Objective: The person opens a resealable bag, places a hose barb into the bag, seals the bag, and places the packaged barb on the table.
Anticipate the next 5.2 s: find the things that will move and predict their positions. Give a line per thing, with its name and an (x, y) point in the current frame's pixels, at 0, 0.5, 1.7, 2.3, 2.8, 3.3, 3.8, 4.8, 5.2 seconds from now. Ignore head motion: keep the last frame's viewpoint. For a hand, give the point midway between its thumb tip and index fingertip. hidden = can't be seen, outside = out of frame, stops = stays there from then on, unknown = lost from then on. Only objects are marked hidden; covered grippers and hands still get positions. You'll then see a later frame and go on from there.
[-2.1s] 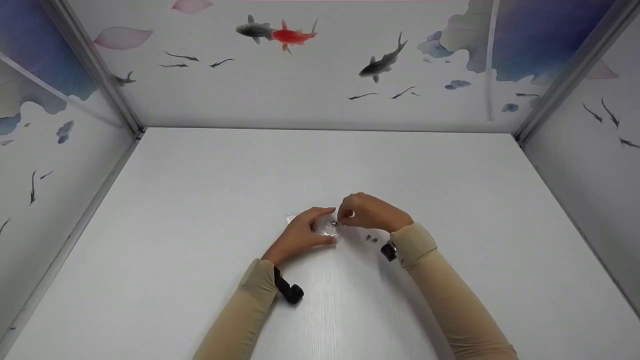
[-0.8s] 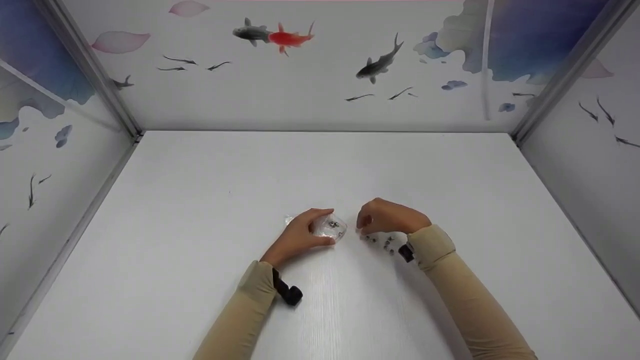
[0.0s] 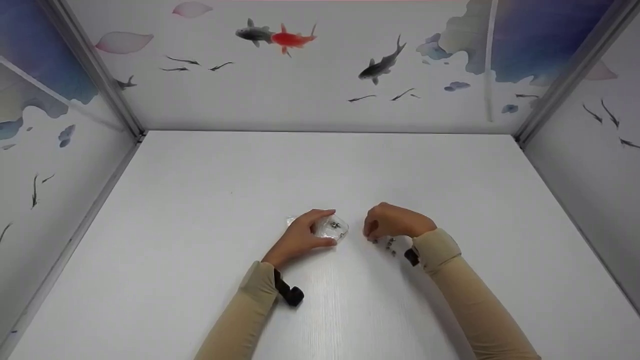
small metal hose barb: (369, 239) (368, 239) (359, 229) (343, 224) (337, 224) (336, 225) (328, 229) stops
right hand: (372, 240) (372, 239) (365, 232) (350, 226) (344, 227) (345, 227) (361, 231) (379, 245) (378, 244)

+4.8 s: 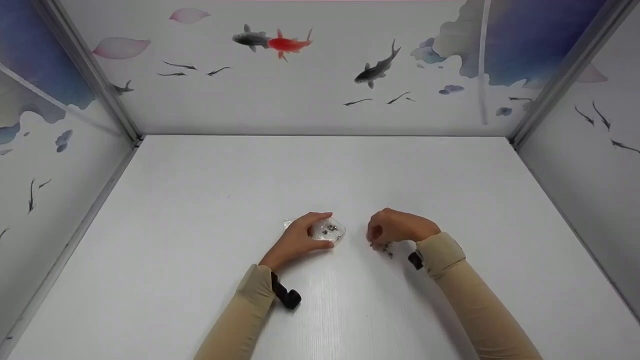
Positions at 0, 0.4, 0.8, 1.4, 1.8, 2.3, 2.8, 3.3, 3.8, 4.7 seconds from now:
small metal hose barb: (372, 245) (371, 245) (371, 244) (365, 239) (356, 232) (340, 228) (332, 228) (332, 228) (329, 236) (329, 236)
right hand: (376, 247) (375, 246) (375, 246) (370, 241) (362, 234) (346, 230) (338, 230) (341, 230) (358, 231) (389, 240)

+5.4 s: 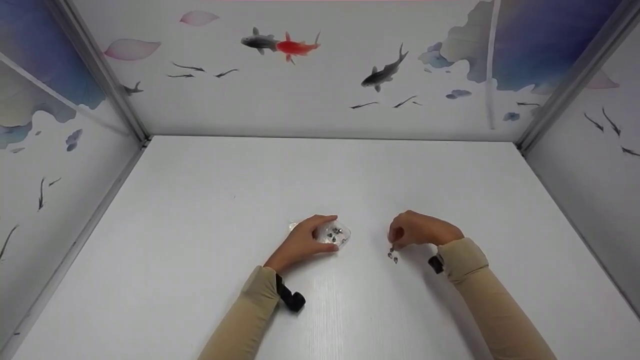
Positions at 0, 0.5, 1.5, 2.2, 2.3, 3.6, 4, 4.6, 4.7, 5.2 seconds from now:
small metal hose barb: (393, 246) (392, 244) (381, 235) (364, 231) (362, 230) (336, 231) (336, 231) hidden hidden hidden
right hand: (398, 248) (397, 247) (385, 238) (370, 232) (368, 231) (363, 233) (379, 235) (392, 245) (394, 247) (395, 250)

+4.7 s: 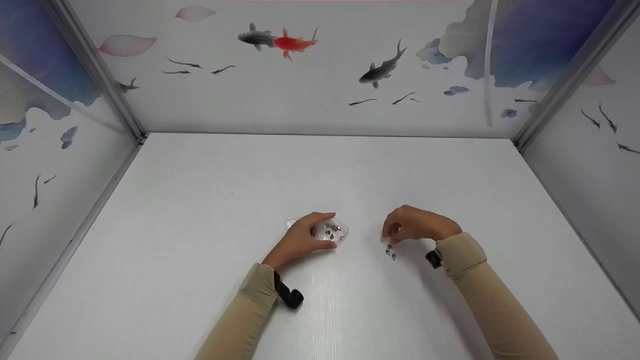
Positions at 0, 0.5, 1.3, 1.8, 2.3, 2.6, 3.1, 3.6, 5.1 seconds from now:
small metal hose barb: (389, 246) (388, 245) (387, 246) (385, 245) (380, 242) (375, 236) (365, 230) (353, 228) (333, 227)
right hand: (392, 243) (393, 247) (390, 248) (389, 246) (385, 241) (380, 237) (372, 233) (359, 229) (360, 231)

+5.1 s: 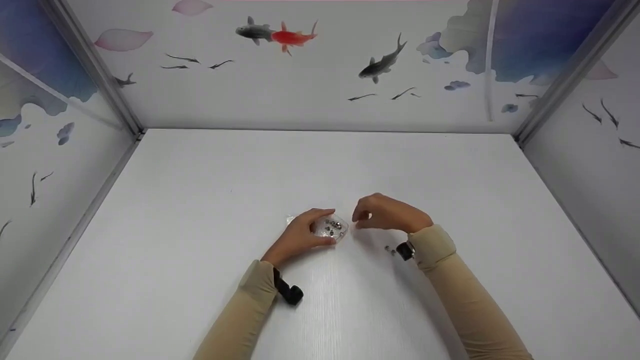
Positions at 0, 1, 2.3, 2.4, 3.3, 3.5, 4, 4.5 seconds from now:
small metal hose barb: (387, 247) (387, 247) (384, 244) (383, 243) (367, 229) (362, 227) (351, 225) (342, 224)
right hand: (360, 227) (390, 245) (388, 245) (387, 243) (372, 231) (367, 229) (357, 227) (349, 226)

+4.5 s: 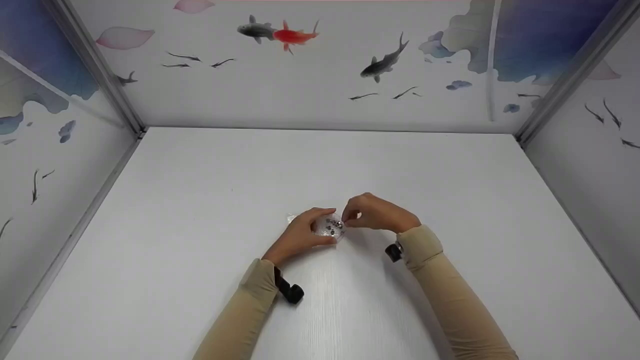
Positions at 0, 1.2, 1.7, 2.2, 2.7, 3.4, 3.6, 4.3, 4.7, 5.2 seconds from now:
small metal hose barb: (394, 251) (394, 251) (394, 251) (394, 251) (392, 250) (389, 248) (388, 246) (376, 236) (366, 231) (354, 227)
right hand: (350, 225) (361, 228) (381, 235) (393, 247) (396, 254) (394, 251) (392, 249) (382, 238) (372, 233) (358, 229)

